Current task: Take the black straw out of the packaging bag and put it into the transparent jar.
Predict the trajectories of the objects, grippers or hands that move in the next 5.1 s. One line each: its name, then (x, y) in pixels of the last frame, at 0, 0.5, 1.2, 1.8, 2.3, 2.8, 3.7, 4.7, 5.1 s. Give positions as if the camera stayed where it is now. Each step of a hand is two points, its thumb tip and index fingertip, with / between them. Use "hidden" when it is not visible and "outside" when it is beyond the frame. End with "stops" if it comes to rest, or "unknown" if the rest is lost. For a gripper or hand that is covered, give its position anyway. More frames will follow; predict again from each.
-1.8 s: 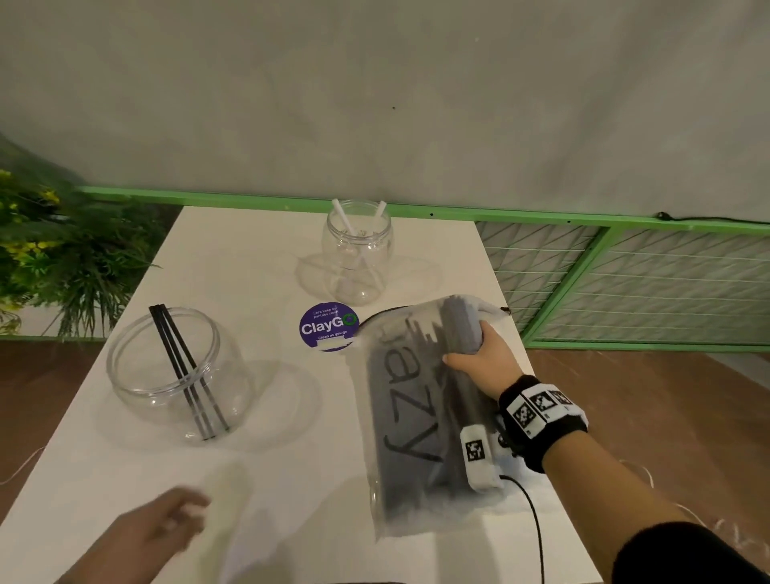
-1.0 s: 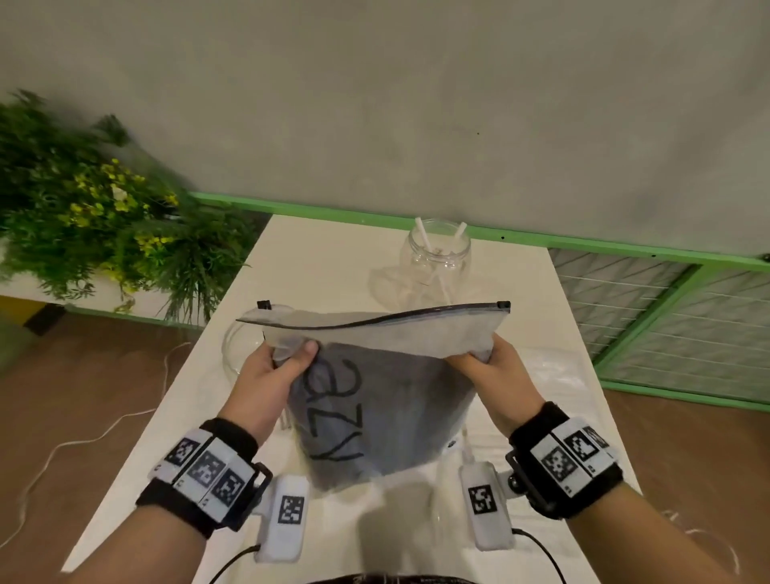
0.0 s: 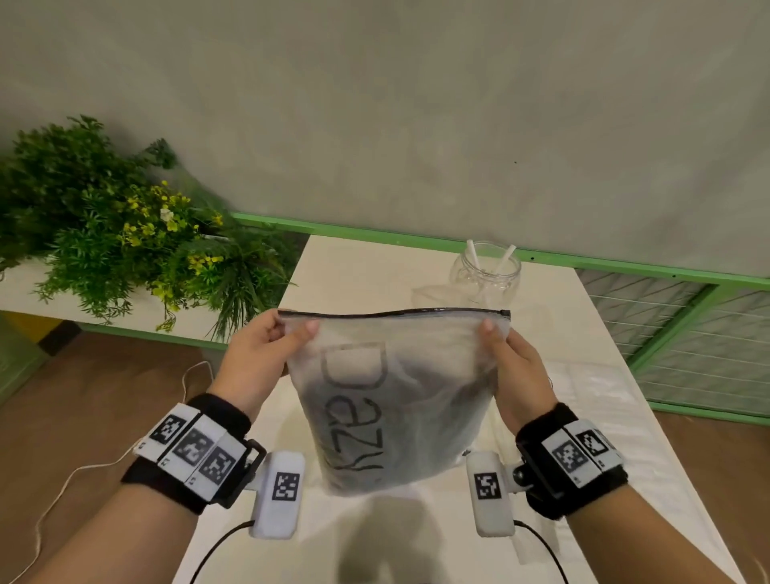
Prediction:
frosted zip bag: (392, 397) (378, 395) (416, 418) (392, 394) (395, 394) (402, 383) (411, 388) (394, 399) (414, 404)
left hand: (314, 320)/(314, 318) (282, 318)/(284, 317) (495, 307)/(491, 309) (292, 309)/(298, 306) (312, 313)/(314, 296) (356, 319)/(346, 318) (413, 321)/(424, 303) (397, 349)/(373, 306) (416, 408)/(384, 313)
right hand: (485, 316)/(466, 321) (496, 321)/(491, 321) (491, 321)/(495, 327) (508, 298)/(515, 296) (505, 289)/(509, 290) (498, 281)/(500, 281) (482, 288)/(483, 291) (434, 384)/(418, 346) (437, 342)/(437, 344)

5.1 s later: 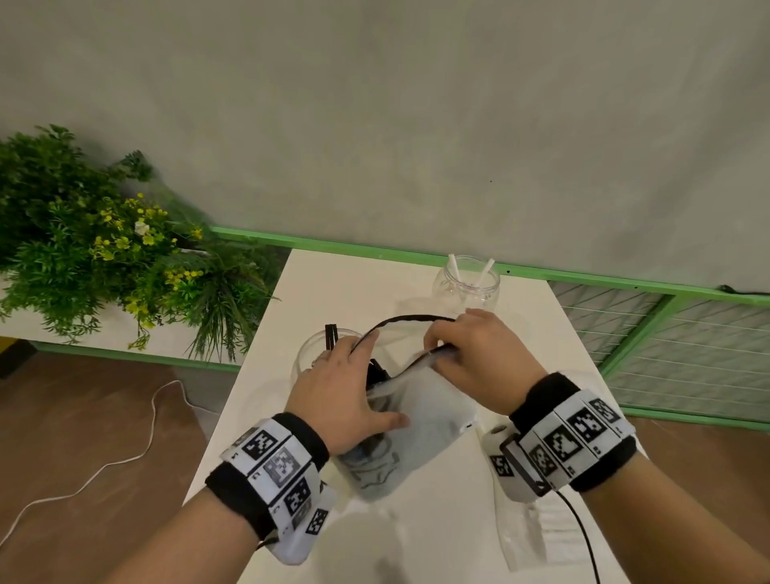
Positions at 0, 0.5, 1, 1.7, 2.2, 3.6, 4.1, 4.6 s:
frosted zip bag: (409, 415) (406, 424) (391, 437) (398, 445) (350, 462) (359, 470) (349, 469) (355, 461)
bundle of black straws: hidden (381, 382) (385, 391) (401, 402) (362, 416) (371, 403) (370, 410) (380, 406)
left hand: (410, 419)/(376, 326) (383, 420)/(384, 342) (369, 409)/(391, 354) (370, 417)/(392, 368) (315, 428)/(335, 390) (355, 398)/(322, 411) (338, 399)/(354, 388) (337, 404)/(347, 383)
right hand: (431, 353)/(430, 355) (456, 372)/(421, 361) (423, 411)/(406, 407) (428, 436)/(408, 388) (385, 438)/(377, 415) (363, 430)/(377, 364) (360, 425)/(361, 378) (392, 390)/(390, 377)

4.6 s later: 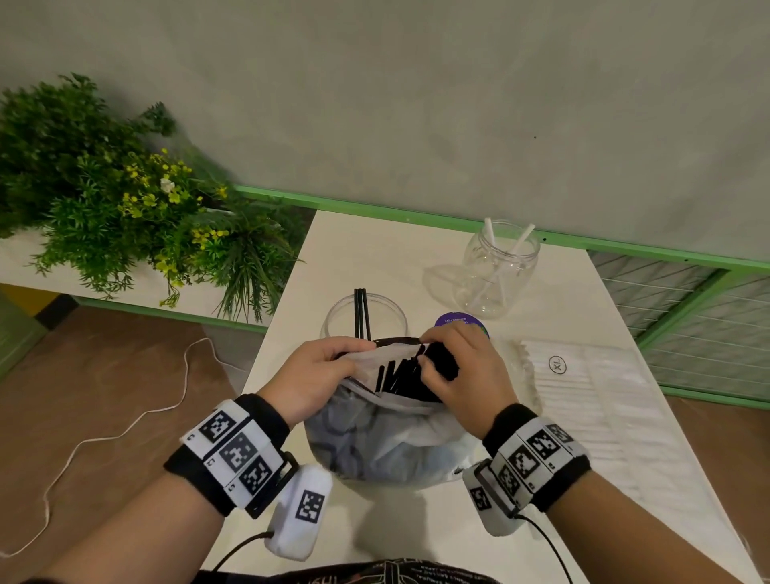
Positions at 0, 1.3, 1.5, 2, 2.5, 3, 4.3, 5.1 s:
frosted zip bag: (385, 427) (387, 437) (388, 437) (379, 434) (387, 440) (374, 439) (397, 431) (385, 455)
bundle of black straws: (411, 374) (394, 383) (392, 382) (396, 382) (396, 386) (386, 392) (424, 381) (397, 418)
left hand: (368, 370)/(377, 349) (352, 404)/(343, 373) (347, 392)/(331, 382) (370, 357)/(373, 359) (356, 362)/(365, 355) (323, 378)/(367, 366) (358, 408)/(377, 377) (350, 427)/(364, 371)
right hand: (425, 359)/(422, 345) (393, 414)/(387, 358) (388, 413)/(389, 355) (387, 412)/(393, 355) (402, 382)/(411, 374) (402, 376)/(390, 360) (424, 399)/(441, 350) (440, 408)/(435, 405)

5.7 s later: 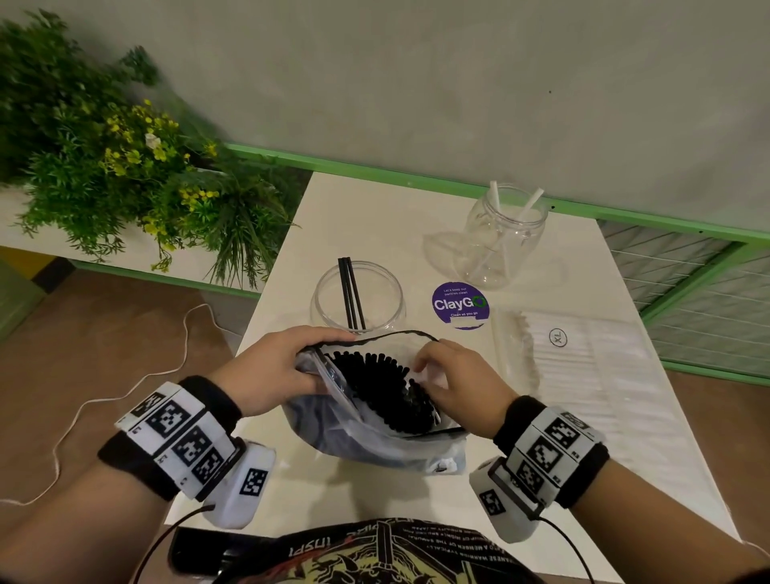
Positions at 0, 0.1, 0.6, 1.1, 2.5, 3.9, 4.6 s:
frosted zip bag: (371, 421) (370, 421) (372, 420) (372, 424) (386, 393) (378, 410) (374, 407)
bundle of black straws: (385, 388) (384, 387) (389, 380) (386, 385) (406, 338) (385, 347) (426, 338)
left hand: (338, 387)/(358, 336) (339, 384)/(358, 337) (338, 382)/(357, 333) (334, 383)/(357, 337) (332, 343)/(343, 323) (358, 355)/(361, 327) (355, 366)/(352, 339)
right hand: (424, 380)/(412, 371) (439, 378)/(414, 379) (425, 372)/(403, 352) (431, 377)/(404, 370) (445, 334)/(443, 316) (355, 366)/(370, 319) (371, 429)/(381, 367)

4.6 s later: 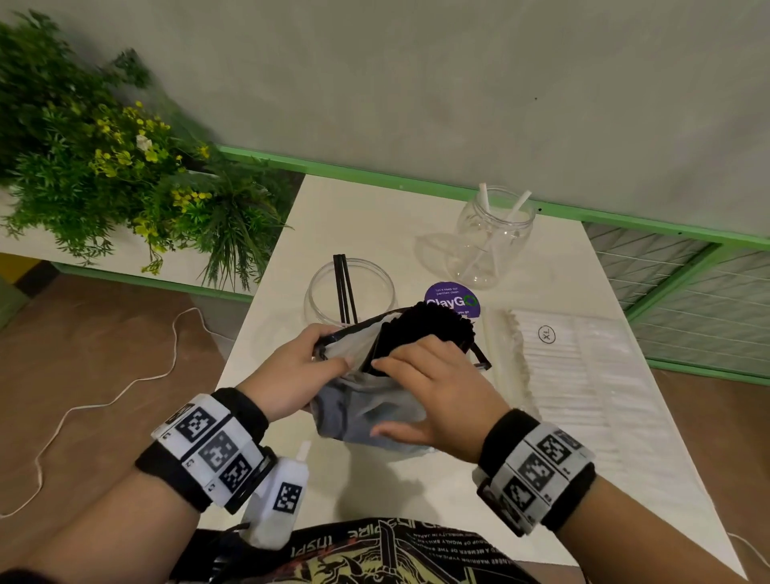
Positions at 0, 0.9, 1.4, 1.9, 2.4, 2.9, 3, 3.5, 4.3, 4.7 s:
frosted zip bag: (371, 400) (382, 404) (380, 410) (399, 402) (400, 398) (390, 407) (393, 404) (389, 406) (401, 400) (395, 399)
left hand: (351, 360)/(348, 335) (358, 374)/(359, 334) (370, 386)/(372, 345) (366, 369)/(359, 356) (372, 363)/(368, 344) (381, 388)/(377, 349) (379, 387)/(380, 350) (372, 387)/(377, 337) (376, 375)/(378, 336) (380, 377)/(382, 334)
right hand: (369, 421)/(377, 360) (402, 416)/(399, 414) (392, 402)/(397, 374) (457, 339)/(458, 313) (465, 338)/(471, 316) (416, 415)/(411, 393) (426, 406)/(419, 396) (404, 395)/(414, 353) (459, 341)/(465, 300) (434, 357)/(432, 317)

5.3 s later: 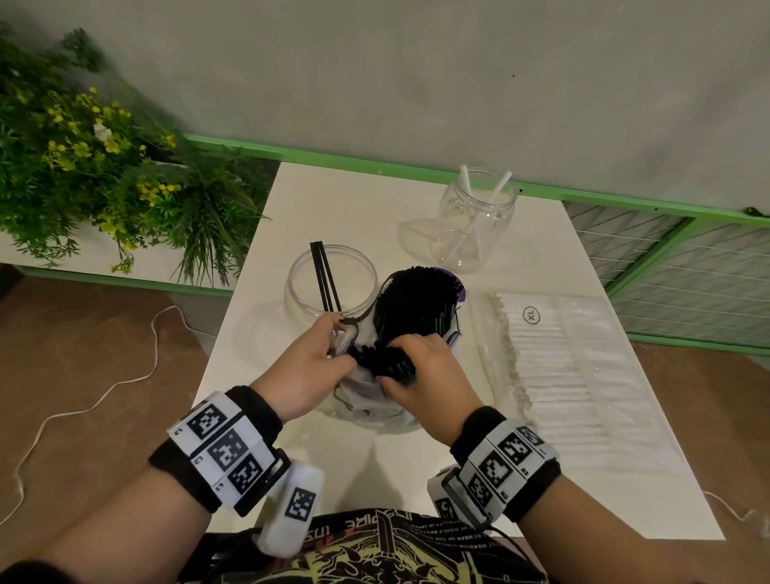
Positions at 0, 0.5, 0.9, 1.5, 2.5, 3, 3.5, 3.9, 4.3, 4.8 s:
frosted zip bag: (375, 395) (382, 395) (391, 396) (377, 402) (390, 395) (374, 399) (373, 397) (374, 396) (384, 394) (392, 398)
left hand: (353, 364)/(361, 331) (368, 362)/(362, 332) (368, 368)/(360, 342) (357, 370)/(354, 327) (340, 373)/(366, 329) (366, 384)/(377, 333) (378, 389)/(375, 365) (374, 375)/(369, 374) (365, 372)/(358, 364) (374, 390)/(382, 380)
right hand: (379, 379)/(385, 350) (404, 350)/(422, 308) (442, 341)/(444, 309) (390, 378)/(398, 344) (425, 335)/(466, 271) (409, 401)/(406, 393) (398, 403)/(401, 400) (383, 384)/(395, 364) (424, 349)/(429, 348) (400, 377)/(432, 312)

